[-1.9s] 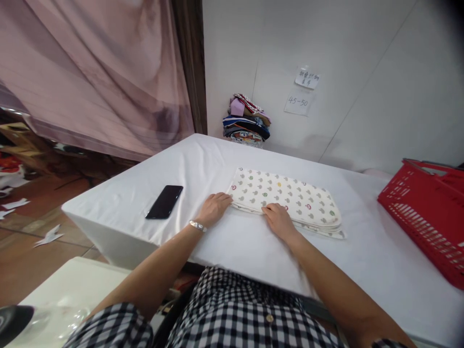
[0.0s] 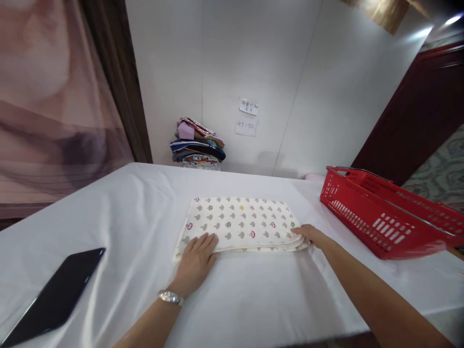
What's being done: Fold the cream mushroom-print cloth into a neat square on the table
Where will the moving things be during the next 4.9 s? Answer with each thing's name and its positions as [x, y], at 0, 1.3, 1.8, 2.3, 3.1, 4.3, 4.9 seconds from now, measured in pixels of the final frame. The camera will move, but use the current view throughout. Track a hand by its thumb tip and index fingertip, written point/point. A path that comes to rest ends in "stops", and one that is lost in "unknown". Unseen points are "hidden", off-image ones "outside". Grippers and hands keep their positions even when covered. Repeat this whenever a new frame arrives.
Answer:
left hand: [217, 254]/[219, 240] [206, 224]/[206, 214] [205, 218]/[206, 211] [213, 209]/[208, 201] [214, 223]/[210, 211] [234, 257]/[230, 236] [256, 255]/[252, 233]
right hand: [291, 230]/[294, 232] [281, 200]/[285, 198] [267, 200]/[269, 194] [259, 209]/[260, 202] unknown

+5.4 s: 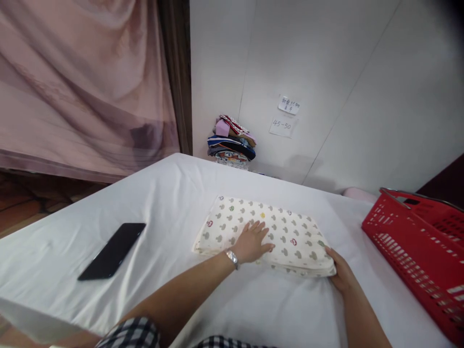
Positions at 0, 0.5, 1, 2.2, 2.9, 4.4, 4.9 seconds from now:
cream mushroom-print cloth: [265, 234] [266, 236] [267, 234] [236, 225] [233, 228] [234, 232] [236, 233]
left hand: [274, 245]/[270, 230] [275, 226]/[268, 214] [273, 212]/[274, 214] [208, 206]/[231, 214] [203, 204]/[209, 212] [209, 223]/[211, 214] [207, 225]/[208, 223]
right hand: [323, 247]/[314, 243] [323, 248]/[315, 241] [324, 240]/[317, 235] [223, 229]/[219, 222] [215, 239]/[212, 233] [223, 196]/[225, 197] [222, 195]/[227, 200]

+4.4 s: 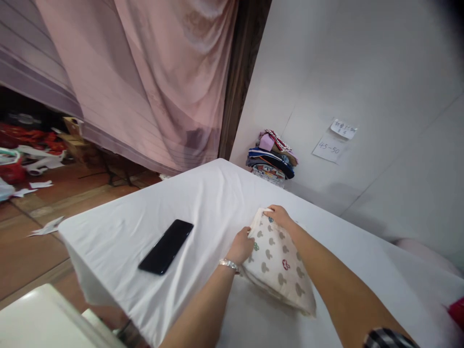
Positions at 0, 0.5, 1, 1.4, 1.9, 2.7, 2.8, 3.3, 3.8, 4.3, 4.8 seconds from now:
cream mushroom-print cloth: [276, 259] [277, 260] [277, 261] [277, 262] [277, 258] [279, 248] [279, 251] [282, 256] [285, 255] [286, 257] [280, 255]
left hand: [252, 240]/[252, 230] [250, 242]/[250, 239] [250, 241]/[249, 239] [251, 241]/[250, 240] [249, 238]/[248, 241] [251, 238]/[250, 240] [251, 238]/[250, 240] [261, 252]/[249, 240] [269, 238]/[260, 232] [279, 235]/[279, 233] [260, 249]/[251, 238]
right hand: [265, 213]/[266, 214] [265, 212]/[267, 218] [267, 216]/[259, 211] [265, 217]/[259, 219] [261, 216]/[255, 209] [279, 284]/[273, 263] [283, 292]/[277, 268] [304, 312]/[303, 284] [298, 308]/[301, 278] [286, 296]/[298, 268] [307, 304]/[312, 277]

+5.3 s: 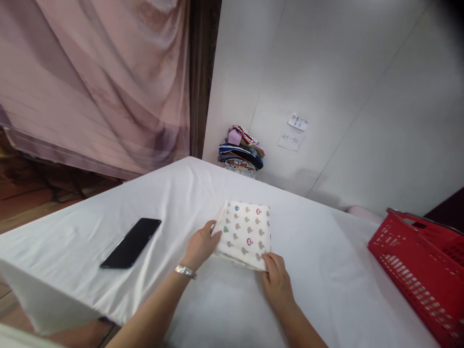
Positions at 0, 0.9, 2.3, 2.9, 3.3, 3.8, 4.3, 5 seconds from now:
left hand: [218, 232]/[215, 225] [219, 231]/[215, 223] [217, 231]/[214, 234] stops
right hand: [270, 272]/[260, 255] [246, 207]/[245, 204] [232, 203]/[236, 206] [227, 203]/[227, 203] [227, 204]/[225, 200] [230, 213]/[221, 214] [228, 212]/[224, 213] [227, 211]/[224, 214]

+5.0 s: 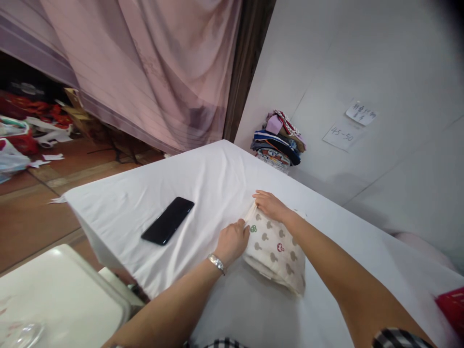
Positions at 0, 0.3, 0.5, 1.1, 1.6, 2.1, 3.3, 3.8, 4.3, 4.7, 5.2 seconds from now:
cream mushroom-print cloth: [274, 245] [275, 245] [274, 245] [274, 244] [274, 241] [275, 240] [278, 239] [299, 254] stops
left hand: [247, 227]/[243, 229] [247, 227]/[244, 221] [246, 227]/[244, 224] [246, 227]/[243, 224] [245, 225]/[242, 226] [264, 231]/[262, 217] [265, 231]/[262, 224] [288, 274]/[282, 253] [300, 300]/[307, 278] [297, 293]/[304, 281] [301, 300]/[302, 280]
right hand: [258, 207]/[255, 210] [256, 207]/[251, 209] [257, 208]/[249, 209] [258, 208]/[250, 205] [259, 212]/[262, 203] [261, 211]/[263, 201] [300, 256]/[310, 245] [351, 288]/[346, 278] [333, 302]/[335, 277] [334, 301]/[329, 275] [320, 302]/[324, 278]

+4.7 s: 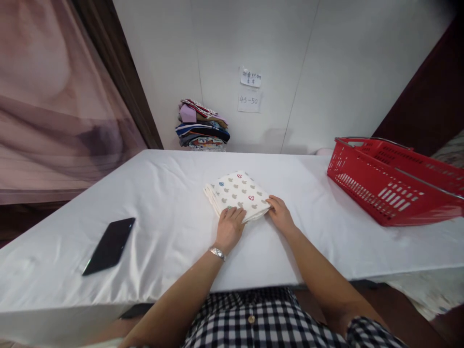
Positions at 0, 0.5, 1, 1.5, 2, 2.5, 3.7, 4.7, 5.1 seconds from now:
cream mushroom-print cloth: [238, 195] [237, 197] [236, 199] [239, 200] [239, 199] [239, 200] [234, 200] [239, 201] [263, 198]
left hand: [245, 221]/[248, 212] [248, 223]/[245, 212] [248, 224]/[246, 215] [211, 187]/[211, 189] [212, 183]/[209, 183] [210, 182]/[206, 185] [231, 204]/[228, 198] [219, 205]/[212, 196] [235, 214]/[237, 216]
right hand: [272, 211]/[265, 199] [263, 217]/[261, 202] [261, 216]/[259, 203] [252, 223]/[248, 208] [249, 222]/[245, 207] [246, 226]/[238, 212] [242, 208]/[236, 198] [247, 192]/[250, 191] [260, 177]/[262, 170]

